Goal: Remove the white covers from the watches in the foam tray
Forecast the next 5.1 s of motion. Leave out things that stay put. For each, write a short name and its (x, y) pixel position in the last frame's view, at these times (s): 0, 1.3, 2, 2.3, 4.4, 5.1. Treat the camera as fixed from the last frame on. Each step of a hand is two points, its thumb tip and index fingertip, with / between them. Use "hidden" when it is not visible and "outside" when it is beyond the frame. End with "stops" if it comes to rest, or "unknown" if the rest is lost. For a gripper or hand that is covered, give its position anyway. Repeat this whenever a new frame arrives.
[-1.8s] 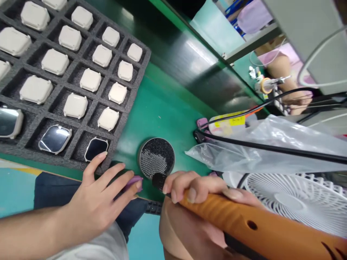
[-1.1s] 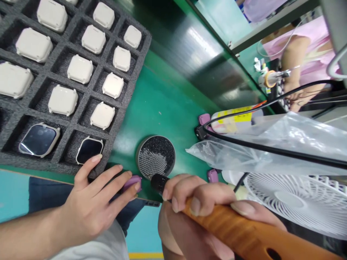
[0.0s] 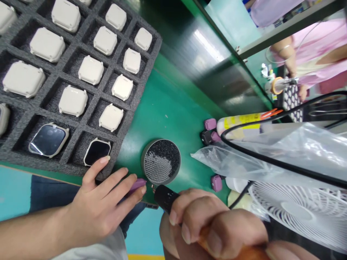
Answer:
orange electric screwdriver: hidden hidden hidden (228, 255) hidden outside

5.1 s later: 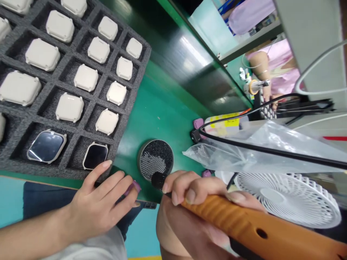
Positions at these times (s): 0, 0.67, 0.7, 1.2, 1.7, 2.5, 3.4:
orange electric screwdriver: (252, 228) (229, 233) (228, 232) (213, 226) (197, 221) (247, 224) (213, 225)
right hand: outside/(233, 196) outside/(248, 226) outside/(246, 225) (226, 231)/(184, 224) (203, 239)/(169, 221) outside/(236, 197) (241, 245)/(226, 214)

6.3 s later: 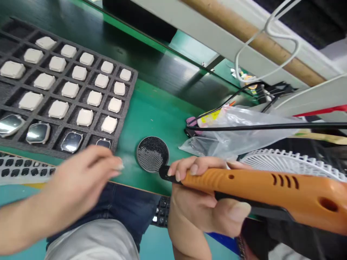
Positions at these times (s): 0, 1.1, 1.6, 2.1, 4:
orange electric screwdriver: (255, 188) hidden hidden (181, 178) (195, 179)
white smartwatch: (117, 168) (133, 174) stops
left hand: (117, 175)/(127, 169) (132, 183)/(138, 173) (132, 182)/(137, 173) (130, 181)/(137, 173) (132, 186)/(138, 175)

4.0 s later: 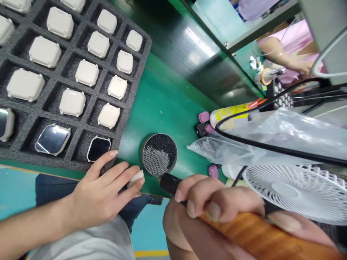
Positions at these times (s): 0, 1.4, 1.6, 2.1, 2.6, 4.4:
orange electric screwdriver: (252, 233) (217, 227) (267, 237) (260, 207) (252, 204) hidden
left hand: (134, 192)/(142, 181) (135, 189)/(142, 179) (133, 194)/(141, 180) (126, 192)/(138, 182) (126, 190)/(139, 182) (134, 189)/(144, 177)
right hand: outside/(221, 218) (215, 227)/(183, 189) (254, 253)/(210, 168) (314, 250)/(260, 174) (290, 244)/(242, 167) unknown

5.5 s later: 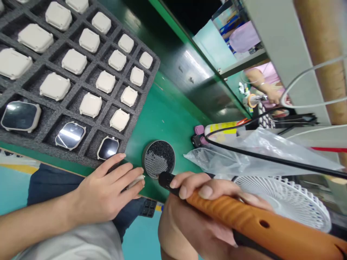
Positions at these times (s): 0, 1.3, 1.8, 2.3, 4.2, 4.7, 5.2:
orange electric screwdriver: (258, 224) (221, 219) (211, 213) (205, 218) hidden hidden outside
white smartwatch: (137, 181) (138, 180) (138, 180) (137, 180) outside hidden hidden
white smartwatch: (13, 64) (13, 64) (13, 64) (13, 64) (13, 64) (17, 66) (103, 139)
left hand: (133, 193)/(143, 183) (135, 196)/(143, 185) (135, 197)/(143, 184) (136, 193)/(141, 182) outside (24, 60)/outside (108, 155)/(116, 140)
right hand: outside/(231, 184) (232, 249)/(233, 216) (221, 238)/(193, 211) (213, 228)/(180, 207) unknown

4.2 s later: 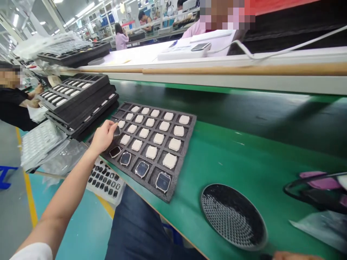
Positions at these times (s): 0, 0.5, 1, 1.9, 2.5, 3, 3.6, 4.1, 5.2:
orange electric screwdriver: hidden hidden hidden outside outside (262, 226) (234, 219) (332, 259) (290, 231)
white smartwatch: (125, 139) (126, 140) (160, 176) (197, 228) (201, 237) (203, 238) (204, 240) (205, 239) (202, 241)
left hand: (119, 125)/(116, 127) (131, 139)/(124, 136) (162, 182)/(165, 171) (190, 228)/(201, 222) (195, 237)/(204, 231) (195, 236)/(203, 225) (196, 240)/(202, 226) (190, 240)/(205, 231) (198, 247)/(204, 233)

